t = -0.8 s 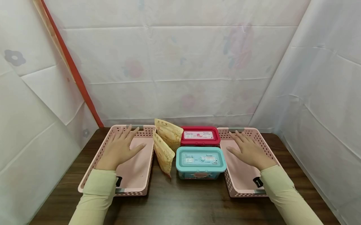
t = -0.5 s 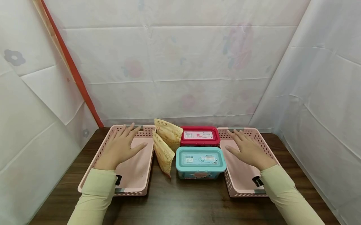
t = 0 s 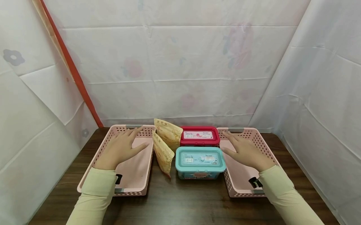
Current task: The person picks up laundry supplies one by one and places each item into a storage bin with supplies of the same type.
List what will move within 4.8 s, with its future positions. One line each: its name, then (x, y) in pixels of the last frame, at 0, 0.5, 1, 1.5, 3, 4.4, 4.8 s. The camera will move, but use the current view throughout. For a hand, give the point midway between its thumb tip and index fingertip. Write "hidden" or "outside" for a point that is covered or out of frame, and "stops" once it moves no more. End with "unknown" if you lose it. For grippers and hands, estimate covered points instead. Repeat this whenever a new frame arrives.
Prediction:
left hand: (139, 135) (142, 137) (143, 137) (143, 135) (149, 138) (149, 135) (150, 131)
right hand: (218, 141) (212, 143) (202, 149) (190, 156) (166, 165) (166, 163) (165, 161)

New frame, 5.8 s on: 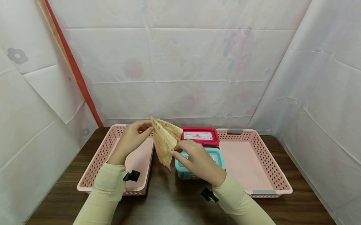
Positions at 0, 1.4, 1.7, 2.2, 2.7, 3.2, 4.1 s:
yellow stand-up pouch with red trim: (164, 144) (164, 137) (164, 138) (165, 137) (164, 137) (161, 136) (148, 136)
left hand: (148, 126) (142, 124) (141, 125) (141, 129) (140, 129) (135, 129) (122, 128)
right hand: (167, 155) (176, 141) (177, 138) (179, 132) (179, 130) (176, 129) (163, 130)

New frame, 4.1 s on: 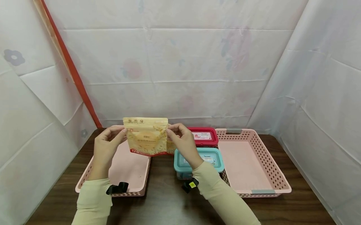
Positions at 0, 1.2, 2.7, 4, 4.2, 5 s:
yellow stand-up pouch with red trim: (147, 136) (131, 130) (129, 133) stops
left hand: (120, 129) (105, 123) (106, 127) (106, 128) (106, 127) (103, 127)
right hand: (162, 130) (145, 124) (139, 129) (137, 132) stops

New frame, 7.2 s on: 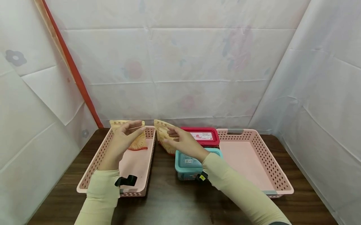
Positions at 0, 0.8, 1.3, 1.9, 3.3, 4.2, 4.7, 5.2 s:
yellow stand-up pouch with red trim: (165, 135) (165, 135) (165, 135) (165, 135) (170, 135) (170, 134) (170, 132) (171, 127)
left hand: (138, 125) (149, 127) (152, 127) (154, 129) (153, 126) (156, 127) (154, 120) (153, 116)
right hand: (160, 133) (172, 135) (178, 138) (178, 139) (175, 140) (174, 140) (176, 137) (177, 132)

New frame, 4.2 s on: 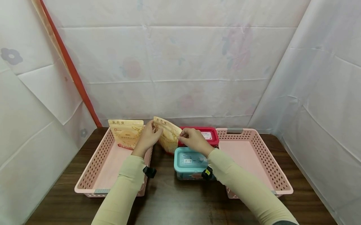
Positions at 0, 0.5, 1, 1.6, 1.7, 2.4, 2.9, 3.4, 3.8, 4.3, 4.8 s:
yellow stand-up pouch with red trim: (168, 134) (169, 132) (169, 128) (169, 123) (169, 122) (169, 121) (169, 122) (170, 122) (169, 123) (169, 123) (166, 125)
left hand: (155, 127) (153, 119) (152, 115) (151, 110) (151, 109) (149, 107) (148, 109) (147, 110) (146, 112) (145, 112) (141, 115)
right hand: (174, 140) (175, 136) (176, 132) (176, 126) (176, 125) (177, 121) (180, 117) (182, 115) (183, 115) (183, 113) (180, 115)

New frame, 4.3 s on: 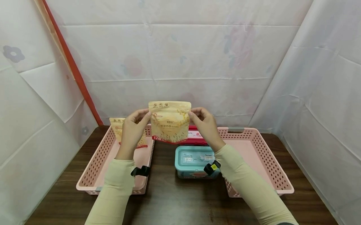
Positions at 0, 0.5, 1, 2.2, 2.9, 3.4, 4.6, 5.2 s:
yellow stand-up pouch with red trim: (170, 122) (167, 124) (160, 126) (131, 135) (124, 138) (123, 141) (123, 146) (123, 147)
left hand: (146, 111) (142, 114) (135, 116) (103, 124) (97, 130) (95, 133) (98, 140) (98, 140)
right hand: (184, 112) (181, 114) (174, 118) (144, 127) (136, 132) (135, 136) (132, 142) (132, 143)

